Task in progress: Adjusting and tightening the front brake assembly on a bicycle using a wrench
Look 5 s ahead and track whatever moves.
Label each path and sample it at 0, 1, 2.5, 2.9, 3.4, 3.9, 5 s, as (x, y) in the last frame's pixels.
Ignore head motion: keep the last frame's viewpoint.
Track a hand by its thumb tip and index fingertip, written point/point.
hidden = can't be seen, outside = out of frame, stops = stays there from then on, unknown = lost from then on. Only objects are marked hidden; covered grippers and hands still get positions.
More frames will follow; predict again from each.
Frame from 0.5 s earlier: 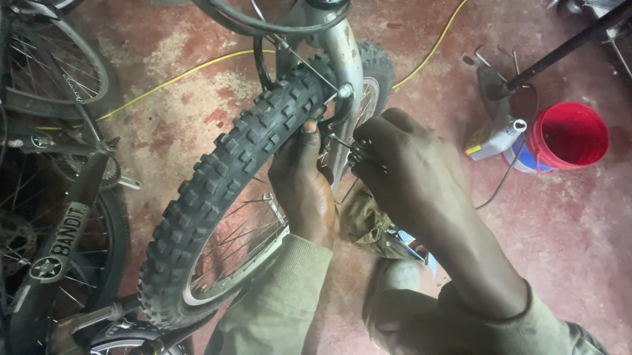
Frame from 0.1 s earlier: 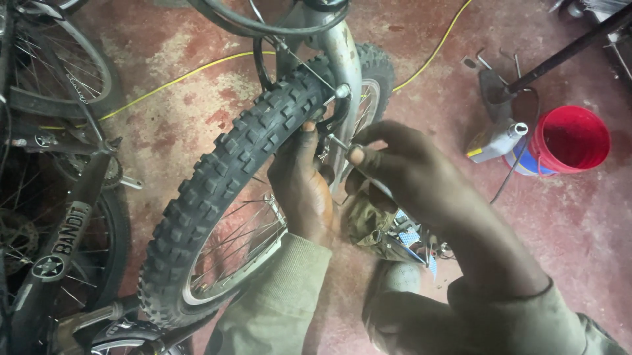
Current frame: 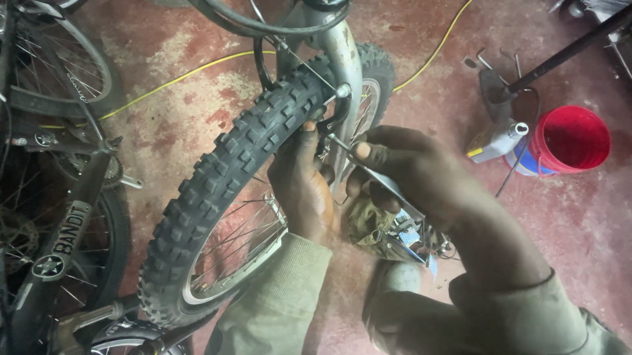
metal folding hex wrench multi-tool: (381, 179) (367, 152) (367, 149) (369, 147) (365, 150) (387, 185) (370, 150)
left hand: (307, 132)/(317, 120) (309, 125)/(321, 125) (312, 120)/(326, 113) (312, 123)/(324, 113) (315, 124)/(329, 113) (309, 128)/(326, 123) (311, 127)/(324, 122)
right hand: (365, 150)/(351, 152) (365, 133)/(356, 162) (367, 159)/(366, 133) (365, 162)/(373, 145) (370, 160)/(374, 137) (363, 156)/(353, 153) (370, 171)/(375, 156)

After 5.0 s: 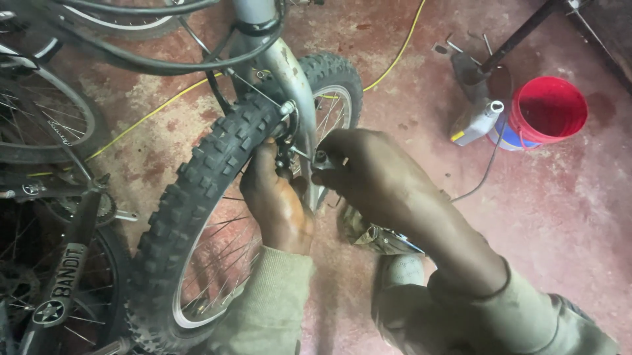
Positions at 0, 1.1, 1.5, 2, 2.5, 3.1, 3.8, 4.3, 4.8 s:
metal folding hex wrench multi-tool: (322, 161) (315, 169) (317, 170) (317, 174) (303, 164) (303, 167) (307, 172) (303, 175) (300, 172)
left hand: (265, 146)/(278, 140) (266, 148)/(281, 131) (263, 147)/(280, 139) (266, 138)/(277, 137) (259, 134)/(277, 140) (257, 139)/(276, 141) (251, 146)/(265, 143) stops
right hand: (324, 181)/(329, 166) (309, 182)/(335, 166) (304, 189)/(323, 183) (305, 192)/(311, 158) (313, 184)/(312, 167) (295, 184)/(307, 174) (276, 189)/(294, 175) (272, 198)/(290, 182) (277, 192)/(289, 176)

